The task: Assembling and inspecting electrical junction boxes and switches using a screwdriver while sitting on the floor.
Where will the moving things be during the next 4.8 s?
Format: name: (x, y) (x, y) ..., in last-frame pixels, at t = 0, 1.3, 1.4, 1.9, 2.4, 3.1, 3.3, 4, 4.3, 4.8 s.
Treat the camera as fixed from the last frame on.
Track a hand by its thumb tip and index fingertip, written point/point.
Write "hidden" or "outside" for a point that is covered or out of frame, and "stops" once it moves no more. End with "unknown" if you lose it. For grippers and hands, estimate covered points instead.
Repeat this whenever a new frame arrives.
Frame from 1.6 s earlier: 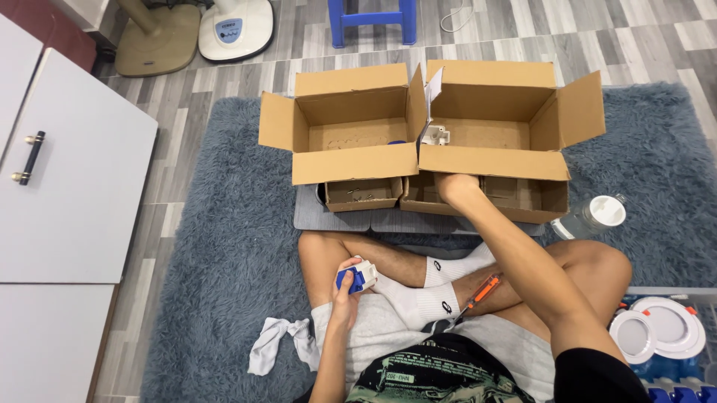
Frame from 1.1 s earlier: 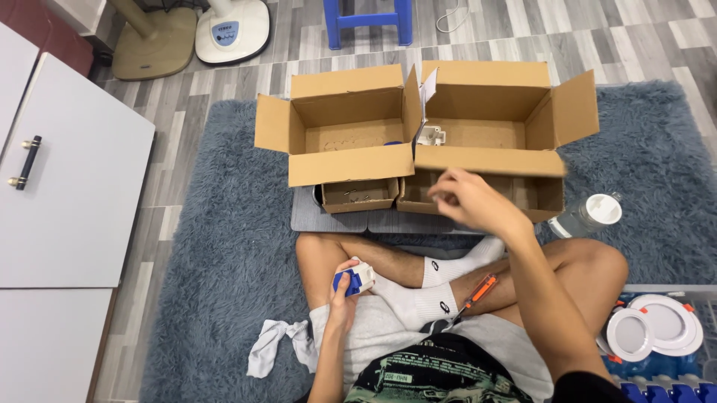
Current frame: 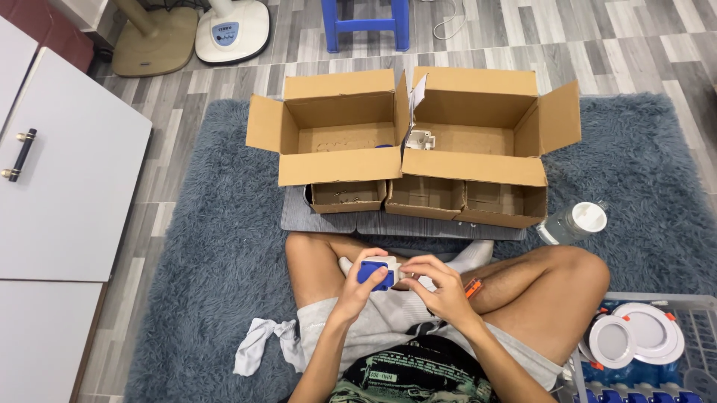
blue and white socket box: (378, 273) (406, 288) (404, 285) (398, 277) (376, 243) (396, 235) (393, 234) (389, 223) stops
orange-handled screwdriver: (472, 290) (472, 290) (472, 290) (472, 290) (449, 308) (445, 308) (440, 275) (353, 162) (351, 160) (403, 169)
left hand: (387, 269)/(386, 254) (425, 305)/(413, 268) (422, 304)/(410, 266) (416, 293)/(404, 255) (400, 257)/(385, 233) (410, 249)/(395, 221) (412, 248)/(392, 222) (412, 234)/(387, 215) (412, 240)/(382, 214) (355, 207)/(336, 189)
right hand: (402, 279)/(399, 270) (423, 256)/(407, 278) (423, 253)/(408, 281) (419, 261)/(407, 273) (445, 300)/(452, 288) (460, 320)/(453, 308) (472, 286)/(470, 265) (389, 193)/(401, 179) (385, 191)/(395, 178) (441, 181)/(462, 165)

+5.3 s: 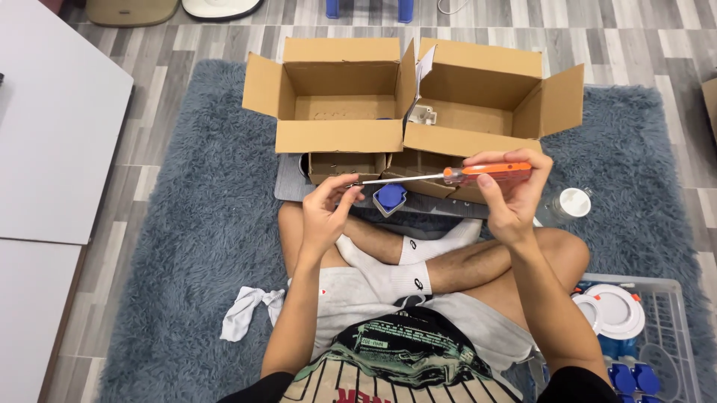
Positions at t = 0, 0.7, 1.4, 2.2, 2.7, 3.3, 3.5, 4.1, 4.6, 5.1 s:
orange-handled screwdriver: (454, 176) (478, 174) (442, 155) (416, 159) (412, 160) (408, 161) (409, 164) (412, 162) (409, 168) (407, 166)
small metal screw: (357, 184) (373, 194) (405, 186) hidden hidden hidden hidden hidden hidden hidden
left hand: (358, 190)/(358, 176) (376, 199)/(374, 192) (401, 216)/(396, 185) (408, 220)/(399, 191) stops
right hand: (482, 175)/(509, 159) (504, 173)/(547, 133) (457, 159)/(476, 118) (430, 166)/(427, 125) (402, 164)/(411, 124) (405, 169)/(404, 132) (401, 171)/(404, 131) (405, 169)/(405, 131) (419, 178)/(403, 141) (421, 177)/(405, 128)

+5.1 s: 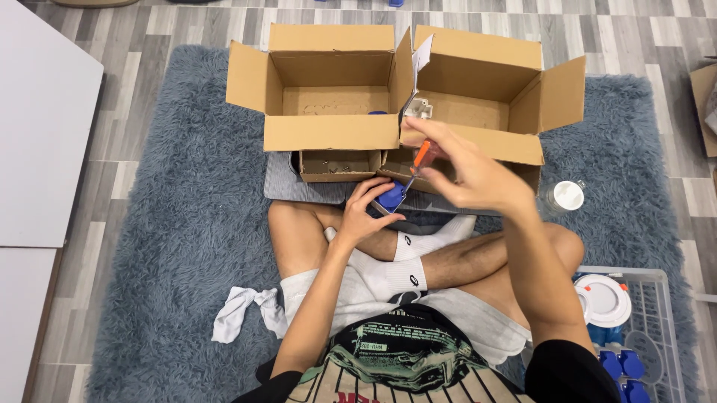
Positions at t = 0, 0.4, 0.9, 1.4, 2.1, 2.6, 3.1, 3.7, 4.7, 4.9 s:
orange-handled screwdriver: (418, 163) (422, 161) (421, 169) (417, 168) (420, 167) (420, 164) (418, 150) (372, 161) (443, 157) (446, 157)
left hand: (405, 219)/(394, 186) (404, 219)/(394, 186) (404, 219)/(393, 187) (404, 219)/(394, 186) (402, 219)/(394, 185) (405, 217)/(392, 188) (394, 214)/(391, 190) (401, 214)/(385, 190) (351, 167)/(352, 154) (353, 166)/(353, 157)
right hand: (423, 172)/(407, 122) (404, 161)/(405, 124) (426, 176)/(406, 141) (414, 173)/(402, 132) (419, 180)/(407, 146) (414, 173)/(425, 134) (423, 148)/(447, 118) (374, 161)/(386, 141) (464, 154)/(497, 137) (467, 153)/(500, 137)

